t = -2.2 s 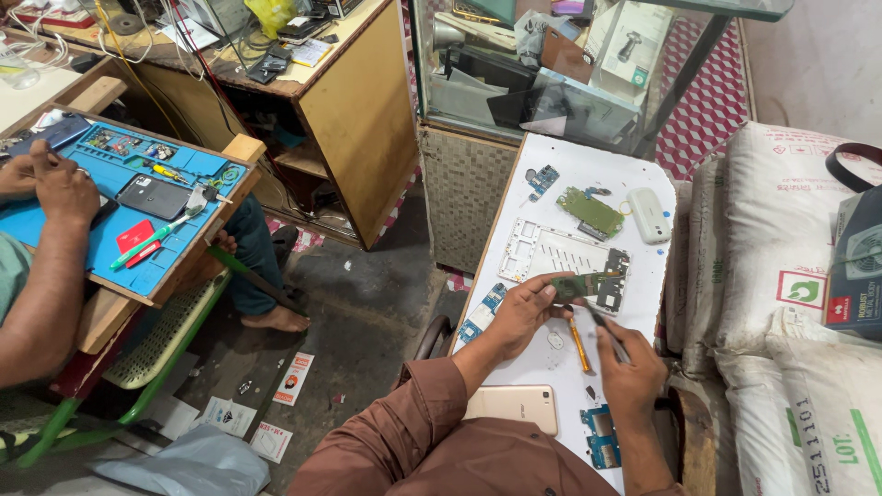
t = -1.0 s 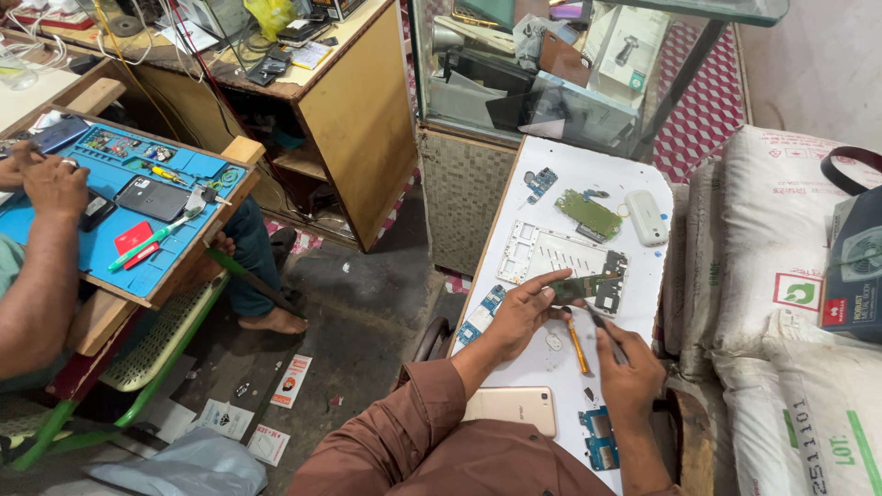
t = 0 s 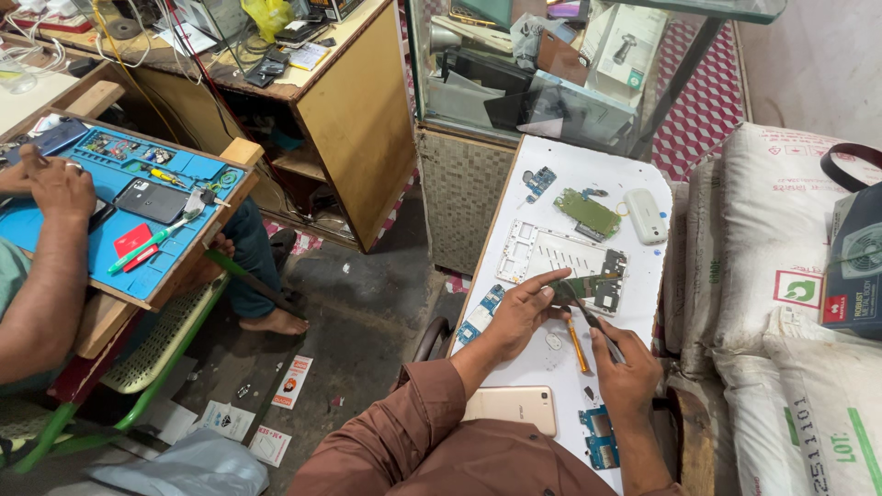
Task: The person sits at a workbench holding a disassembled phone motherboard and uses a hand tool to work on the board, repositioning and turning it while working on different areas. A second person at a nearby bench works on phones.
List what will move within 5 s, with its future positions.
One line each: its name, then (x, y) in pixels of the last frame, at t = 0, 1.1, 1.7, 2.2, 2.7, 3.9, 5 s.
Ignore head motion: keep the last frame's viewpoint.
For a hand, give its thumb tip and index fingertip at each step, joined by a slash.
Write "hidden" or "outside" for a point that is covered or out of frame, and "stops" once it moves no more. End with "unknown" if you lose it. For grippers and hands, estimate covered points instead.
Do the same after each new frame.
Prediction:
dark-handled cleaning brush: (594, 322) (610, 318) (607, 319) (589, 321) (615, 317) (617, 318) (588, 323)
right hand: (592, 332)/(600, 320) (609, 327)/(618, 317) (608, 330)/(616, 319) (592, 334)/(598, 321) (615, 328)/(624, 317) (616, 328)/(624, 318) (590, 336)/(594, 323)

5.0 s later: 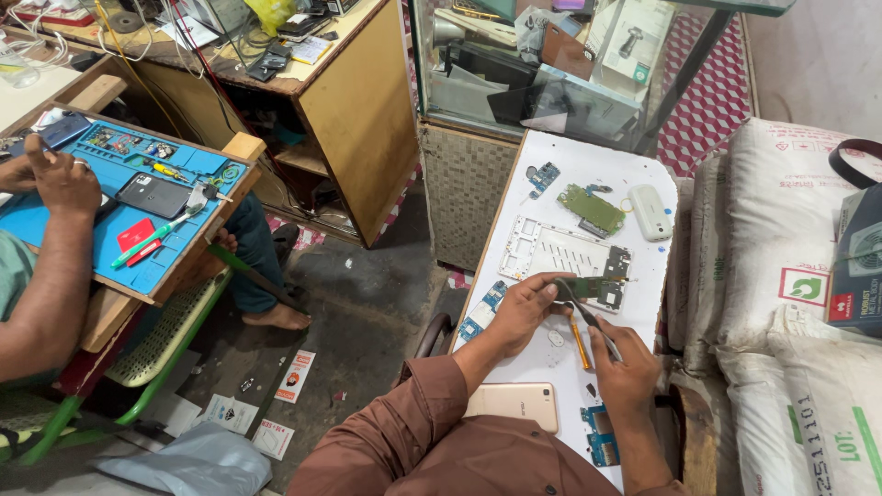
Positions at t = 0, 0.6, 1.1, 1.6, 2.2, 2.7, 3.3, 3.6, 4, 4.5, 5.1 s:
dark-handled cleaning brush: (591, 320) (592, 322) (608, 322) (609, 316) (615, 317) (601, 320) (606, 319) (606, 321) (604, 324) (610, 323) (593, 322)
right hand: (593, 333)/(597, 320) (591, 332)/(597, 319) (605, 329)/(611, 316) (608, 327)/(616, 315) (614, 326)/(622, 317) (600, 330)/(606, 318) (605, 328)/(613, 317) (605, 329)/(612, 318) (600, 330)/(605, 319) (607, 327)/(615, 315) (595, 332)/(599, 321)

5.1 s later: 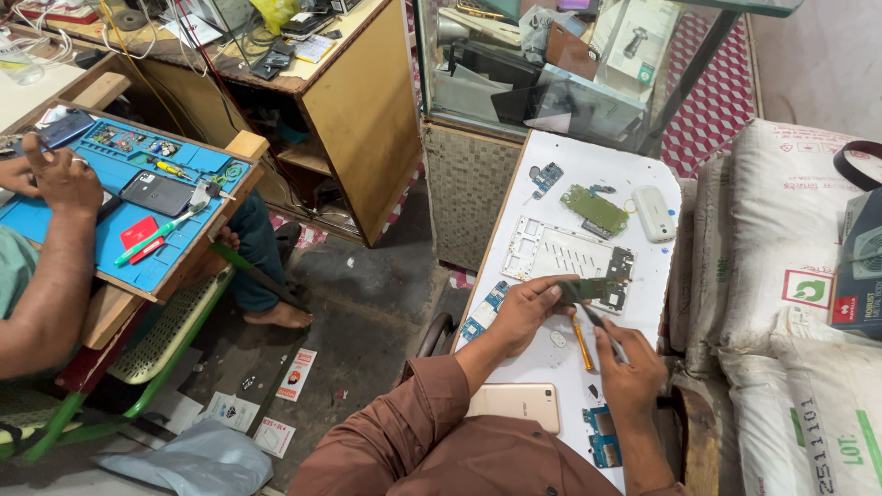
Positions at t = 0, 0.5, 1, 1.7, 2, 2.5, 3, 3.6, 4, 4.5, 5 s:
dark-handled cleaning brush: (597, 322) (605, 332) (624, 317) (622, 319) (618, 322) (614, 319) (600, 324) (593, 322) (597, 323) (584, 326) (595, 324)
left hand: (559, 286)/(578, 280) (558, 288)/(575, 282) (549, 280)/(567, 275) (551, 281)/(567, 279) (550, 280)/(567, 276) (553, 284)/(572, 278) (561, 293)/(579, 285) (557, 288)/(572, 267) (548, 284)/(566, 271) stops
right hand: (598, 332)/(602, 321) (601, 332)/(605, 322) (624, 327)/(633, 317) (619, 328)/(628, 317) (612, 330)/(620, 317) (613, 329)/(622, 318) (601, 332)/(608, 320) (593, 334)/(599, 322) (596, 333)/(602, 323) (587, 337)/(589, 325) (595, 333)/(600, 320)

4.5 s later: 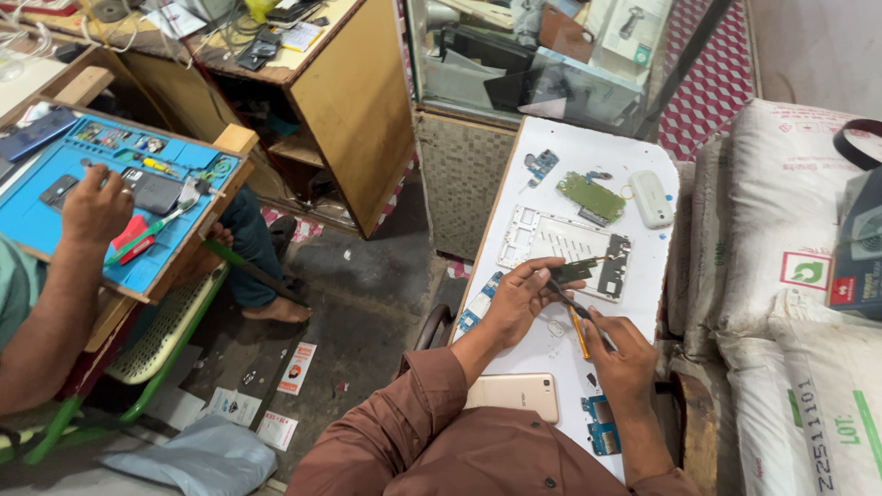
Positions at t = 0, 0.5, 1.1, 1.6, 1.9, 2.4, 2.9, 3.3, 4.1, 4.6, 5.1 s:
dark-handled cleaning brush: (583, 313) (594, 311) (597, 312) (594, 309) (598, 310) (616, 301) (600, 313) (612, 326) (600, 309) (603, 319) (601, 317)
left hand: (545, 270)/(564, 261) (541, 267)/(559, 258) (539, 266)/(557, 257) (540, 267)/(557, 259) (541, 263)/(556, 255) (557, 276)/(564, 275) (545, 282)/(555, 271) (547, 286)/(561, 274) (554, 290)/(562, 267) (557, 290)/(561, 262) (557, 283)/(564, 264)
right hand: (586, 324)/(588, 311) (594, 320)/(598, 306) (598, 320)/(602, 306) (597, 322)/(604, 307) (597, 317)/(605, 304) (614, 312)/(622, 300) (601, 329)/(610, 316) (606, 326)/(615, 314) (601, 323)/(611, 309) (597, 324)/(604, 310) (595, 324)/(602, 307)

